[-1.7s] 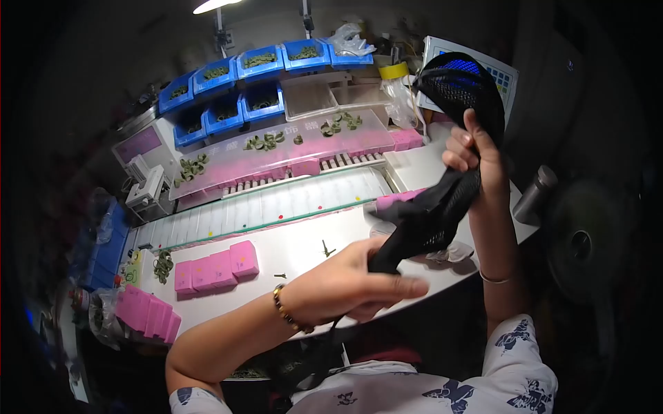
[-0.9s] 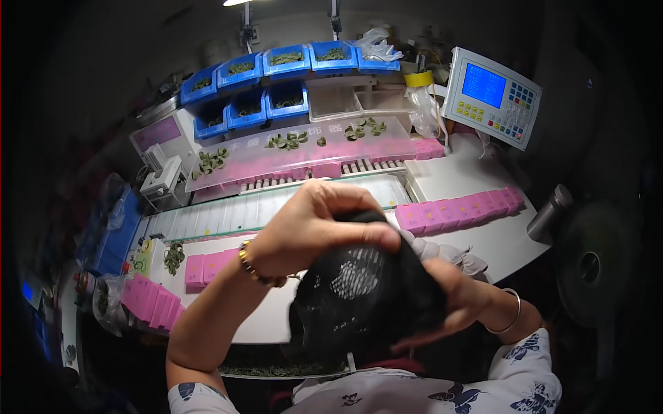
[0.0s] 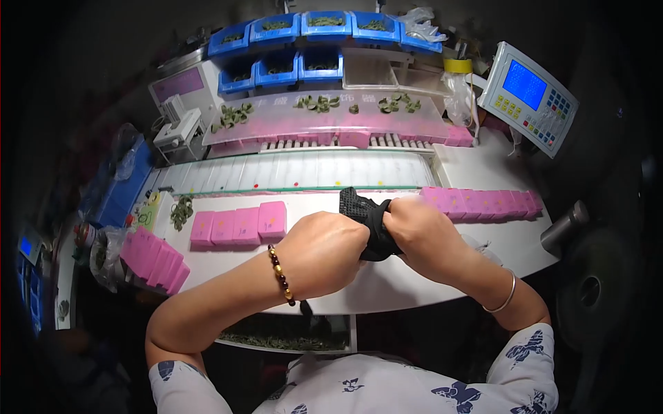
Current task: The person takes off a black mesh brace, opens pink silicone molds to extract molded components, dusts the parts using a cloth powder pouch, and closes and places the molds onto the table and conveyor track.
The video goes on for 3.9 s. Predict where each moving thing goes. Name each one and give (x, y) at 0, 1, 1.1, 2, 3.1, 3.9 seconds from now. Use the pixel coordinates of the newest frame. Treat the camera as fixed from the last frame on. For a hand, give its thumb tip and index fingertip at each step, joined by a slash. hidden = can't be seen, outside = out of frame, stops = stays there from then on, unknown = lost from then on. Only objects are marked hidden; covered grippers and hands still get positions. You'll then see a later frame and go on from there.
black mesh brace: (371, 226) (370, 206) (369, 198) (356, 198) (344, 232) (320, 272)
left hand: (357, 258)/(350, 248) (327, 190)/(339, 216) (325, 196)/(340, 224) (337, 241)/(344, 231) (320, 260)/(316, 233) (297, 294)/(286, 279)
right hand: (395, 236)/(393, 228) (418, 192)/(383, 199) (411, 186)/(377, 191) (353, 224)/(355, 205) (346, 280)/(340, 243) (322, 321)/(317, 288)

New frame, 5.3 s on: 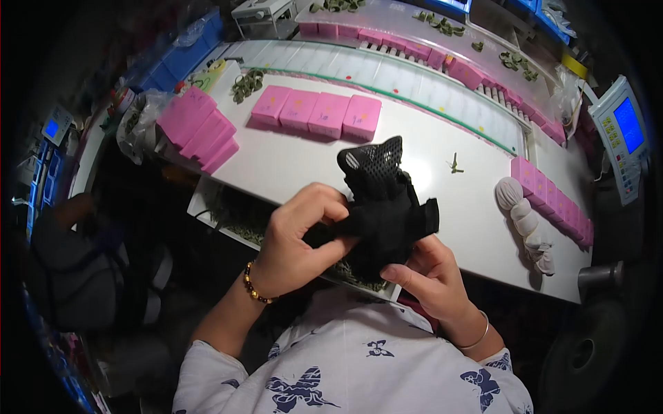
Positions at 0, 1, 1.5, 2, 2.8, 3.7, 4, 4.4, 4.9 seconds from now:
black mesh brace: (383, 212) (309, 263) (335, 258) (308, 249) hidden hidden hidden hidden hidden
white drawer: (285, 243) (285, 243) (285, 243) (285, 243) (296, 224) (365, 217) stops
pink silicone mold: (362, 117) (362, 117) (362, 117) (362, 117) (362, 117) (362, 117) (363, 117) (434, 160) (442, 192)
left hand: (350, 237)/(342, 221) (291, 275)/(276, 277) (324, 248)/(312, 239) (299, 237)/(284, 227) (331, 258)/(312, 216) (412, 174)/(425, 149) (353, 134)/(373, 80) (437, 183)/(442, 137) (433, 197)/(445, 178)
right hand: (381, 276)/(378, 223) (327, 308)/(322, 267) (352, 292)/(346, 261) (324, 291)/(317, 254) (343, 271)/(343, 227) (512, 201)/(518, 188) (518, 205)/(523, 190) (475, 183)/(489, 157) (459, 206)/(459, 186)

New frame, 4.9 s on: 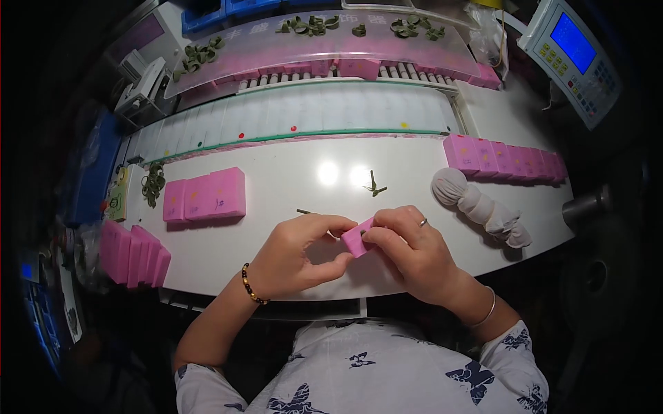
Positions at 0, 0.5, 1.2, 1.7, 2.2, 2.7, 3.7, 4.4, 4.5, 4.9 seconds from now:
pink silicone mold: (359, 238) (360, 230) (359, 241) (358, 232) (362, 240) (353, 244) (349, 235) (372, 261) stops
white cloth powder pouch: (481, 207) (481, 207) (481, 207) (481, 207) (481, 207) (481, 207) (405, 242) (484, 209) stops
green wax ring: hidden (358, 234) (358, 234) (366, 233) (417, 198) (379, 181) (379, 181) (379, 184) (382, 187) (368, 216)
pink and yellow mold core piece: hidden hidden (362, 253) (359, 241) (425, 205) (377, 191) (377, 191) (373, 195) (373, 195) (354, 222)
pink and yellow mold core piece: hidden hidden hidden hidden (425, 195) (383, 169) (383, 169) (393, 179) (395, 181) (387, 210)
left hand: (346, 256)/(354, 227) (328, 227)/(340, 219) (373, 279)/(367, 217) (369, 279)/(364, 209) (372, 282)/(362, 210) (357, 288)/(352, 215) (362, 276)/(358, 214) (354, 235)/(350, 208) (359, 225)/(352, 190) (363, 230)/(361, 206)
right hand: (381, 250)/(370, 234) (377, 253)/(367, 241) (368, 260)/(396, 197) (350, 245)/(362, 195) (414, 210)/(413, 179) (403, 204)/(413, 169) (397, 273)/(368, 256) (379, 200)/(377, 179) (378, 200)/(379, 182) (383, 225)/(373, 200)

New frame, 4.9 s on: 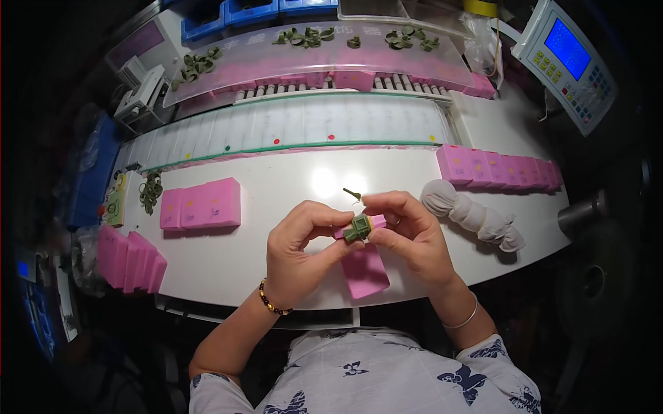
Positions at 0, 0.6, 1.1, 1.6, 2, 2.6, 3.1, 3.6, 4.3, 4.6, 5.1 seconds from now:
pink silicone mold: (365, 271) (365, 271) (365, 271) (365, 271) (365, 271) (365, 271) (362, 270) (345, 225) (345, 233) stops
green wax ring: (358, 228) (364, 241) (420, 187) (370, 206) (360, 216) (358, 212) (293, 181) (284, 189) (328, 194) (344, 192) (309, 106)
pink and yellow mold core piece: (344, 233) (349, 242) (259, 191) (323, 241) (318, 241) (316, 229) (270, 208) (261, 215) (290, 214) (303, 208) (270, 119)
pink and yellow mold core piece: (377, 221) (383, 245) hidden hidden hidden (389, 210) hidden hidden hidden hidden (397, 174)
left hand: (354, 241)/(351, 218) (352, 249)/(349, 225) (256, 199)/(252, 187) (359, 229)/(356, 228) (342, 229)/(349, 241) (355, 234)/(351, 191) (296, 192)/(296, 174) (287, 200)/(286, 183) (321, 209)/(315, 183) (339, 208)/(339, 177) (311, 124)/(311, 100)
right hand: (372, 237)/(363, 212) (357, 256)/(356, 231) (415, 184)/(406, 182) (363, 217)/(355, 193) (356, 222)/(343, 211) (362, 209)/(369, 179) (367, 299)/(358, 244) (340, 183)/(360, 214) (348, 182)/(335, 183) (358, 180)/(346, 183) (395, 159)/(389, 146)

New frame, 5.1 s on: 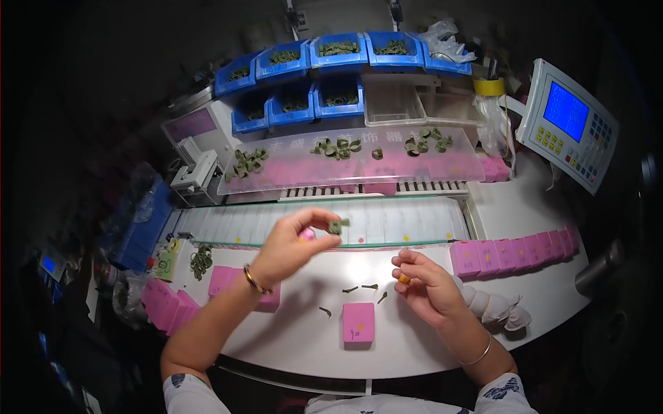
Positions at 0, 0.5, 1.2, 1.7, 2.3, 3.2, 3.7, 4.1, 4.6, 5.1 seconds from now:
green wax ring: (336, 227) (288, 91) hidden hidden hidden hidden hidden hidden hidden hidden
pink and yellow mold core piece: (307, 235) (326, 262) (356, 303) (365, 336) (358, 359) (371, 341) (440, 293) (455, 304) (442, 298) (397, 331)
pink and yellow mold core piece: (403, 277) (395, 272) (395, 299) (380, 334) (375, 359) (427, 305) (447, 279) (462, 290) (447, 289) (403, 315)
left hand: (337, 241)/(338, 221) (297, 105)/(289, 111) (355, 312)/(351, 289) (362, 348)/(359, 332) (360, 368)/(347, 356) (364, 355)/(372, 350) (356, 342)/(354, 324) (326, 333)/(322, 313) (348, 346)/(347, 299) (352, 344)/(360, 326)
right hand: (403, 265)/(399, 254) (405, 263)/(386, 266) (396, 306)/(396, 286) (384, 342)/(385, 330) (381, 368)/(384, 367) (364, 365)/(366, 332) (439, 302)/(438, 276) (458, 311)/(461, 289) (444, 304)/(448, 283) (389, 345)/(405, 306)

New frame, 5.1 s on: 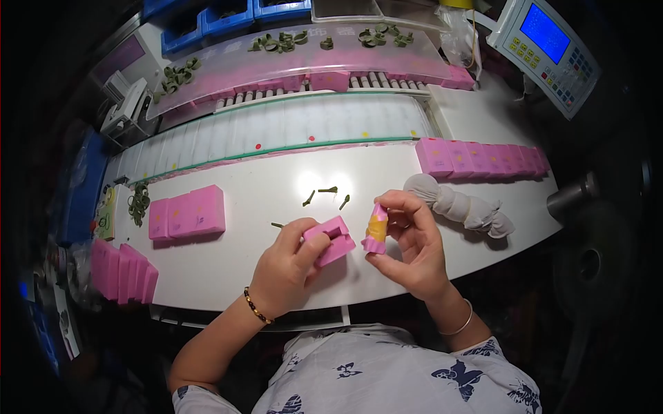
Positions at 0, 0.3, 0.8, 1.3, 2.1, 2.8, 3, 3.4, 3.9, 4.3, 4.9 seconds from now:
pink silicone mold: (329, 241) (324, 237) (325, 235) (334, 242) (345, 251) (339, 244) (329, 236) (331, 218) (224, 120) (178, 127) (178, 127)
pink and yellow mold core piece: (375, 238) (344, 260) (362, 273) (343, 258) (354, 267) hidden hidden hidden hidden hidden hidden
pink and yellow mold core piece: (379, 216) (346, 237) (364, 250) (353, 241) hidden hidden hidden hidden hidden hidden hidden
left hand: (318, 264)/(325, 238) (326, 272)/(336, 243) (343, 265)/(330, 242) (359, 275)/(334, 246) (362, 276)/(344, 256) (336, 270)/(333, 246) (325, 260)/(312, 235) (332, 246)/(305, 208) (240, 130)/(221, 121) (212, 168)/(189, 133) (219, 238)/(213, 193)
right hand: (367, 258)/(380, 203) (343, 279)/(342, 230) (354, 289)/(367, 257) (346, 269)/(354, 242) (342, 275)/(358, 239) (344, 276)/(354, 217) (344, 254)/(341, 218) (343, 218)/(352, 197) (349, 240)/(348, 212) (350, 246)/(350, 220) (374, 221)/(373, 190)

